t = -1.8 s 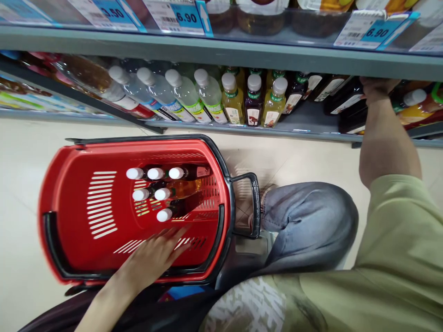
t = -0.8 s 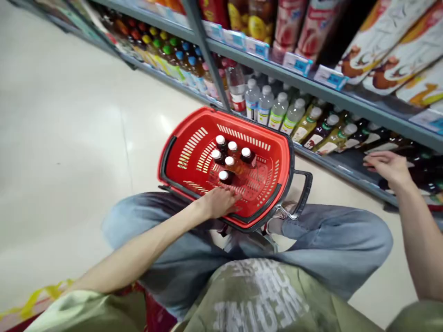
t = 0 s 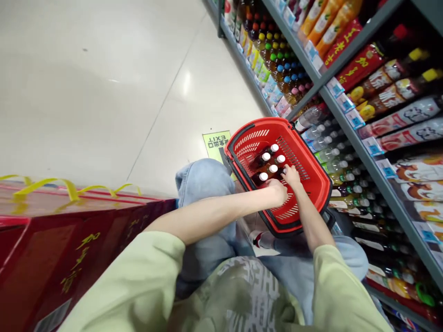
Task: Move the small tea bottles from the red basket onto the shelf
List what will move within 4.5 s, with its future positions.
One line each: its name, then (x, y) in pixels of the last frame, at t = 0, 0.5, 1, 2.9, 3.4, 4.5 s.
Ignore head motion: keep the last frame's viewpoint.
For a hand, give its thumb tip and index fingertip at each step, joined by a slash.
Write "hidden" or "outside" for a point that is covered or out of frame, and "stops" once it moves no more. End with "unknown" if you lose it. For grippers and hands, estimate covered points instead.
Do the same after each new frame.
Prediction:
dark tea bottle with white cap: (280, 162) (290, 171) (307, 184) (306, 172) (314, 175) (314, 182)

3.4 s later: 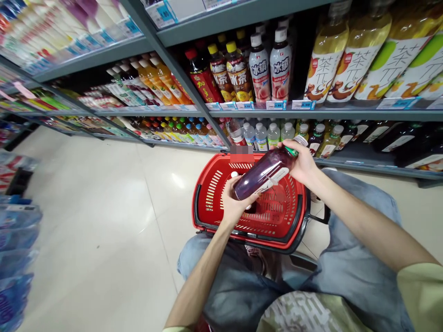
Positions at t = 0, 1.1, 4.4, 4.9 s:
dark tea bottle with white cap: (267, 172) (276, 174) hidden hidden
left hand: (257, 194)/(243, 178) (271, 199)/(261, 173) (240, 201)/(249, 202) (246, 201)/(250, 201)
right hand: (283, 142)/(286, 143) (281, 151)/(286, 151) unknown

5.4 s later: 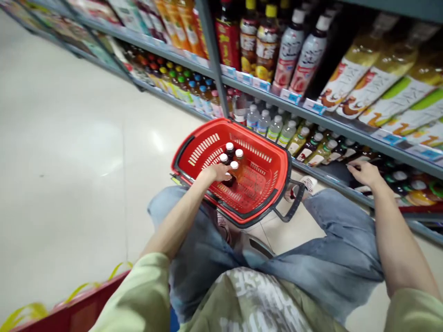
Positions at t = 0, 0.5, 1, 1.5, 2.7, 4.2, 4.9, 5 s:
dark tea bottle with camel label: (228, 180) (228, 181) (231, 186) (241, 178) (277, 176) (251, 178) (276, 165) (282, 160)
left hand: (230, 177)/(230, 171) (225, 184)/(233, 178) (231, 190)/(237, 181) (241, 174)/(239, 170) (270, 210)/(269, 182) (241, 176)/(242, 183) (257, 163)/(261, 169) (260, 169)/(261, 167)
right hand: (347, 168)/(349, 167) (254, 179)/(252, 173) (244, 191)/(245, 184) (238, 177)/(241, 169) (292, 134)/(283, 135) (257, 148)/(260, 151) (285, 142)/(289, 146) (294, 140)/(299, 142)

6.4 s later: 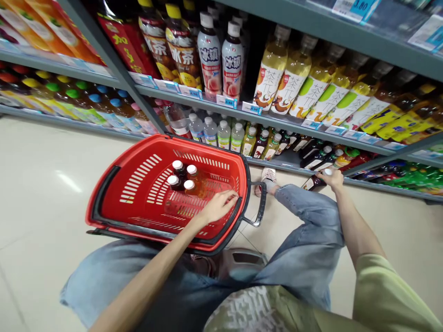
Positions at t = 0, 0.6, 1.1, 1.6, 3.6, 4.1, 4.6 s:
dark tea bottle with camel label: (316, 181) (303, 163) (294, 150) (293, 154) hidden hidden hidden
left hand: (237, 197)/(239, 200) (237, 198)/(239, 201) (235, 200)/(238, 201) (236, 200)/(237, 203) (223, 207)/(225, 207) (188, 187)/(186, 178) unknown
right hand: (316, 173)/(323, 173) (305, 165)/(307, 159) (298, 151)/(299, 145) (297, 153)/(298, 147) unknown

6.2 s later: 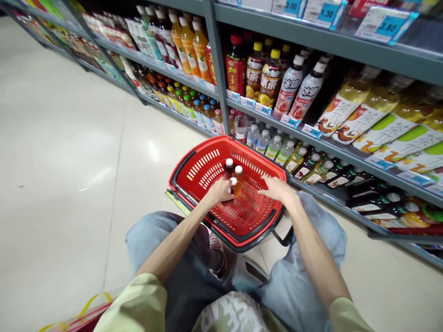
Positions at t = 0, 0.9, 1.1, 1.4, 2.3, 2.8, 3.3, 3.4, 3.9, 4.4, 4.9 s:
dark tea bottle with camel label: (226, 191) (233, 195) (237, 193) (257, 189) (279, 183) (272, 182) (275, 188) (275, 188) (276, 188) (273, 176) (283, 192)
left hand: (233, 196)/(233, 188) (241, 186)/(237, 180) (238, 170)/(240, 170) (244, 172)/(251, 184) (267, 197)/(270, 182) (262, 208)/(259, 177) (266, 228)/(265, 181) (267, 228)/(265, 182) (268, 224)/(266, 181) (252, 192)/(269, 192) (264, 224)/(272, 227)
right hand: (258, 193)/(261, 181) (230, 190)/(232, 187) (232, 183)/(235, 180) (265, 170)/(268, 167) (307, 149)/(298, 150) (290, 151)/(287, 151) (303, 154)/(293, 153) (302, 154)/(293, 154) (304, 155)/(296, 154) (303, 150)/(296, 149) (313, 170)/(309, 166)

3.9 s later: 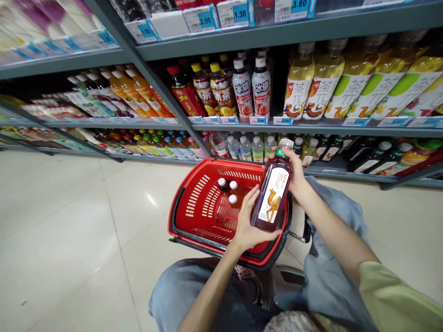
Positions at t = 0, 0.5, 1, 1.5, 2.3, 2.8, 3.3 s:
dark tea bottle with camel label: (273, 191) (266, 179) (282, 191) (279, 190) (276, 190) (281, 192) (284, 185)
left hand: (280, 231)/(259, 191) (252, 206)/(267, 200) (276, 234)/(285, 233) (271, 228)/(279, 233) (278, 220)/(264, 196) (285, 222)/(271, 200) (280, 212)/(266, 191)
right hand: (282, 149)/(276, 151) (279, 145)/(274, 146) (297, 162)/(292, 158) (291, 158)/(287, 156) (278, 157)/(279, 158) (276, 162)/(277, 163) (285, 156)/(289, 159)

